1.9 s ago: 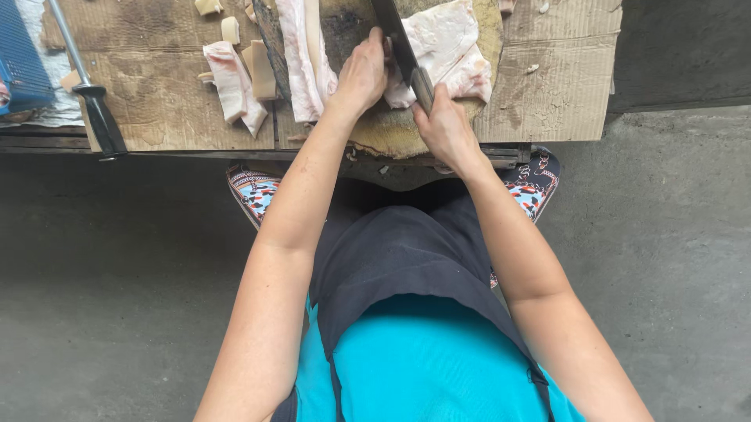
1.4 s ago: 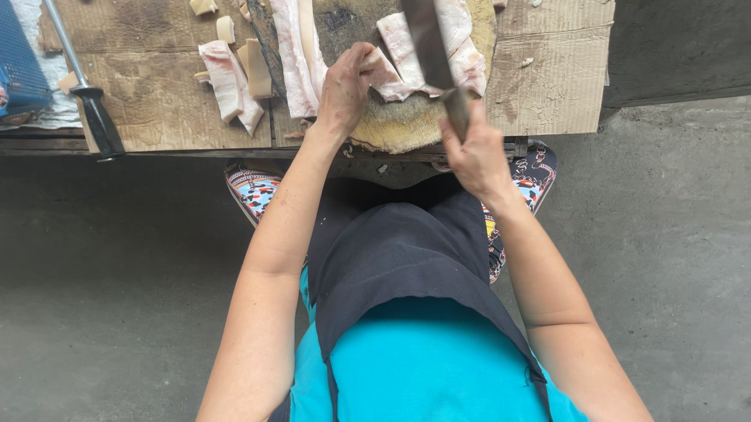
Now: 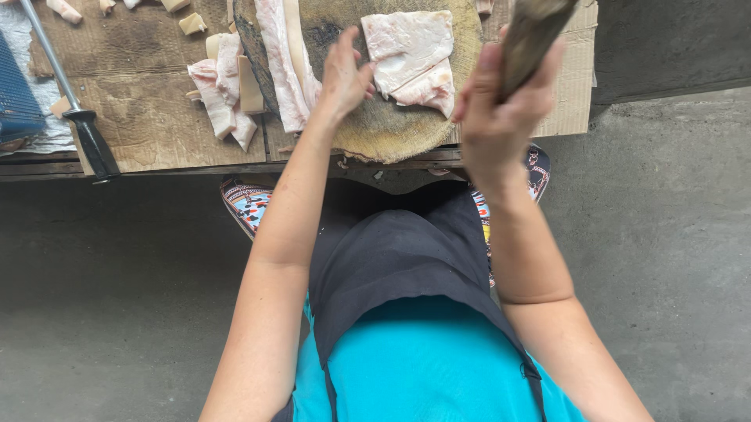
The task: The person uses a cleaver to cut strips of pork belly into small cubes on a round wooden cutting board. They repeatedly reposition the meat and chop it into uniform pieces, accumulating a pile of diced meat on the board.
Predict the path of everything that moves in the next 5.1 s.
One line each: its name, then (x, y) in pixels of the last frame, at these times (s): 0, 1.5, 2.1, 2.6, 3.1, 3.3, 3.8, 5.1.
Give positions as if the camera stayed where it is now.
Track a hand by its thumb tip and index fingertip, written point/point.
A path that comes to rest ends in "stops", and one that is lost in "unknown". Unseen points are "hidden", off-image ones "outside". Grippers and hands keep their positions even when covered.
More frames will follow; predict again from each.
cleaver with wooden handle: (534, 29) (408, 88) (436, 61) (421, 30) (456, 73) (417, 76) (480, 67) (382, 53)
pork belly slab: (411, 59) (411, 59) (411, 59) (421, 77) (431, 69) (431, 69) (431, 69) (382, 86)
pork fat slice: hidden hidden hidden hidden (413, 100) (394, 99) hidden hidden
left hand: (366, 68)/(352, 29) (289, 119)/(291, 92) (333, 46)/(323, 11) (402, 80)/(391, 58) (391, 90)/(393, 79) (381, 100)/(380, 89) (212, 98)/(180, 49) (369, 64)/(351, 35)
right hand: (478, 65)/(482, 53) (424, 159)/(440, 156) (449, 109)/(463, 98) (423, 79)/(440, 75) (457, 145)/(477, 136) (434, 152)/(452, 150) (477, 139)/(492, 143) (405, 120)/(424, 110)

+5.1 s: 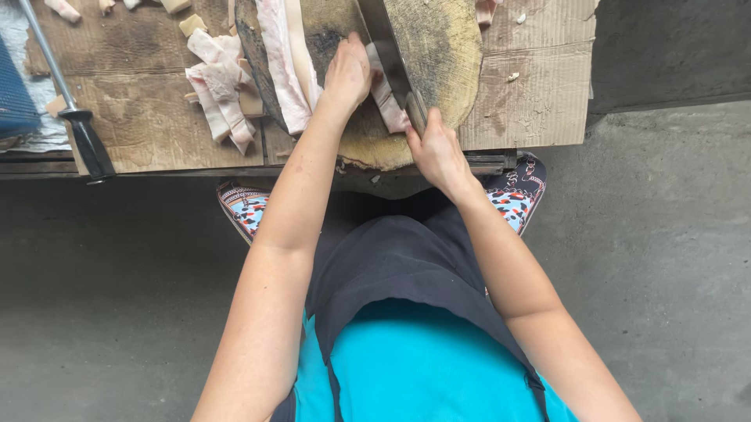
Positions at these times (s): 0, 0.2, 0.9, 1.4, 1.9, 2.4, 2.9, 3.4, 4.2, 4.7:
cleaver with wooden handle: (388, 56) (381, 26) (478, 70) (406, 85) (463, 90) (468, 83) (429, 71) (422, 71) (419, 69) (391, 73)
pork belly slab: (386, 89) (385, 96) (396, 76) (398, 87) (399, 97) (417, 95) (399, 103) (409, 99) (404, 104) (418, 90)
short pork belly strip: hidden hidden (382, 97) (367, 107) (328, 93) stops
left hand: (373, 66)/(356, 36) (378, 73)/(358, 42) (363, 84)/(368, 70) (343, 94)/(346, 70) (399, 56)/(390, 45) (390, 94)/(377, 89) (363, 96)/(359, 89) (370, 98)/(367, 93) (373, 95)/(373, 86) (369, 99)/(366, 76)
right hand: (409, 124)/(428, 114) (395, 80)/(413, 75) (450, 149)/(465, 139) (429, 161)/(439, 155) (460, 171)/(473, 168) (473, 152)/(483, 151) (441, 131)/(459, 123) (437, 127)/(456, 119) (437, 132)/(452, 126) (410, 137)/(427, 133)

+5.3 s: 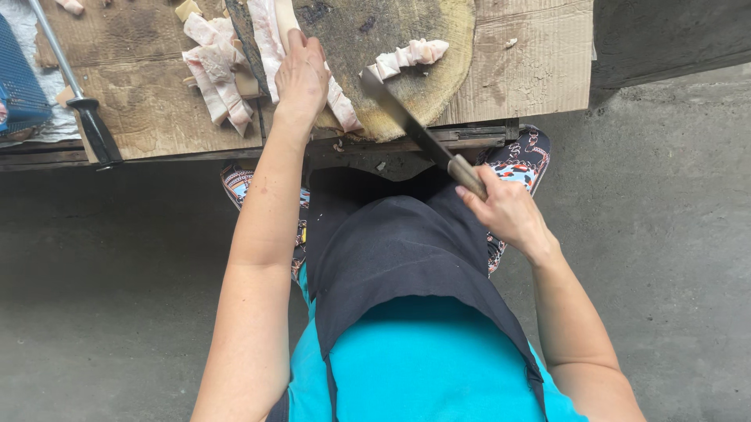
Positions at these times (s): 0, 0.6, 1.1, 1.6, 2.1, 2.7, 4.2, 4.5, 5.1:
cleaver with wooden handle: (408, 123) (447, 49) (496, 21) (460, 19) (426, 38) (418, 32) (479, 44) (457, 51) outside
short pork belly strip: (334, 98) (407, 54) (392, 78) (387, 73) (385, 84) (386, 82) hidden hidden hidden
left hand: (325, 67)/(317, 53) (379, 58)/(369, 25) (366, 87)/(356, 80) (367, 83)/(361, 75) (373, 80)/(367, 74) (376, 81)/(372, 75) (444, 59)/outside (454, 58)/(438, 13) unknown
right hand: (461, 186)/(474, 175) (464, 122)/(480, 123) (475, 99)/(489, 95) (461, 92)/(472, 94) (444, 106)/(455, 108) (437, 107)/(452, 102) (463, 128)/(469, 132) (443, 136)/(449, 138) (419, 107)/(425, 99)

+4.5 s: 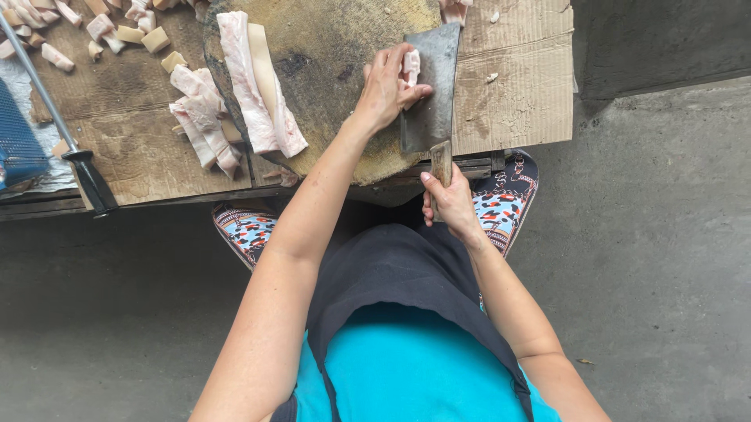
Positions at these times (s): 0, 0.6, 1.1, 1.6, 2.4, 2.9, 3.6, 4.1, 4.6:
cleaver with wooden handle: (431, 91) (350, 61) (424, 91) (434, 90) (422, 99) (395, 96) (394, 91) (373, 97) (362, 106)
long pork belly strip: (272, 90) (272, 90) (272, 90) (258, 77) (358, 129) (350, 131) (344, 134) stops
right hand: (422, 175)/(429, 174) (386, 162)/(394, 150) (432, 178)/(447, 168) (435, 181)/(450, 173) (438, 165)/(452, 160) (417, 159)/(436, 152) (415, 155)/(432, 147) (405, 161)/(420, 154) (395, 171)/(412, 162)

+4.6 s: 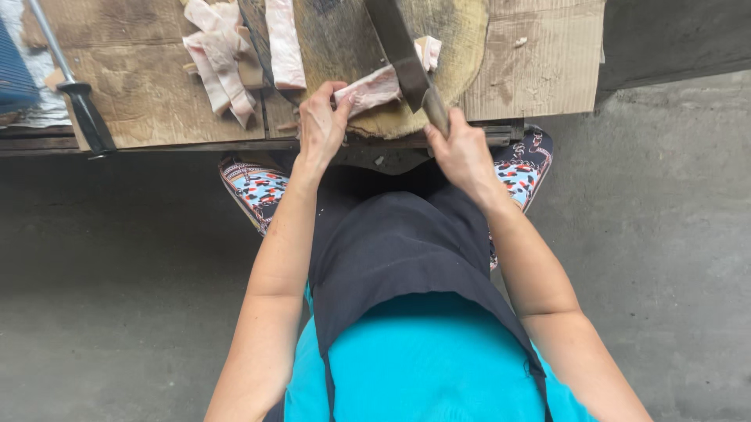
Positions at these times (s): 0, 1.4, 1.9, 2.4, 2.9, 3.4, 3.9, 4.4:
cleaver with wooden handle: (399, 56) (452, 42) (377, 60) (477, 44) (473, 42) (473, 35) (466, 36) (465, 23)
handful of diced pork: (428, 52) (428, 52) (428, 52) (423, 44) (455, 7) outside outside hidden
left hand: (350, 98)/(343, 87) (363, 88)/(360, 78) (362, 91)/(363, 83) (412, 92)/(387, 8) (438, 61)/(426, 1) (440, 42)/outside (425, 18)/(440, 2) outside
right hand: (425, 127)/(441, 120) (456, 110)/(467, 111) (410, 138)/(426, 131) (471, 111)/(483, 116) (470, 122)/(485, 124) (468, 121)/(484, 126) (461, 122)/(481, 120) (467, 122)/(482, 115)

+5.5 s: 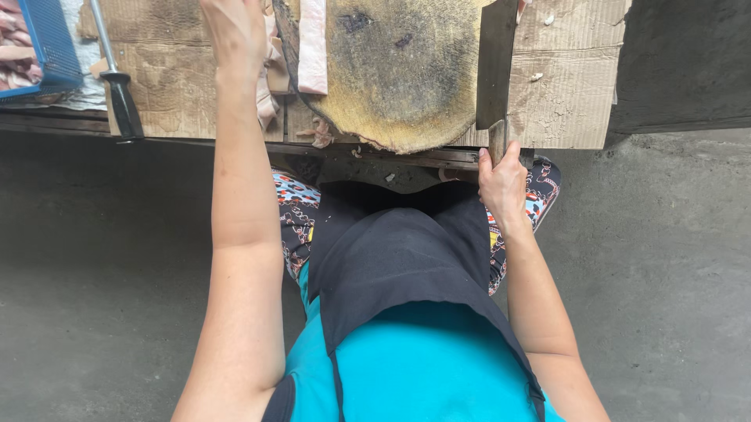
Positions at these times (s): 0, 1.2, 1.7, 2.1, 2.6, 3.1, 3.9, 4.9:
cleaver with wooden handle: (495, 68) (489, 84) (442, 73) (487, 62) (504, 60) (498, 57) (410, 78) (410, 67)
long pork belly strip: (312, 45) (401, 108) (390, 111) (396, 108) (391, 107) (390, 107) (391, 116) (395, 107)
left hand: outside (361, 109)/(351, 104) (356, 116)/(350, 109) (365, 113)/(359, 104) (368, 113)/(362, 104) (373, 109)/(366, 102) (380, 106)/(372, 102) (385, 104)/(378, 99)
right hand: (484, 151)/(501, 153) (492, 144)/(505, 141) (453, 136)/(470, 136) (467, 128)/(482, 126) (475, 124)/(492, 122) (479, 127)/(491, 128) (427, 152)/(446, 147) (423, 143)/(442, 137)

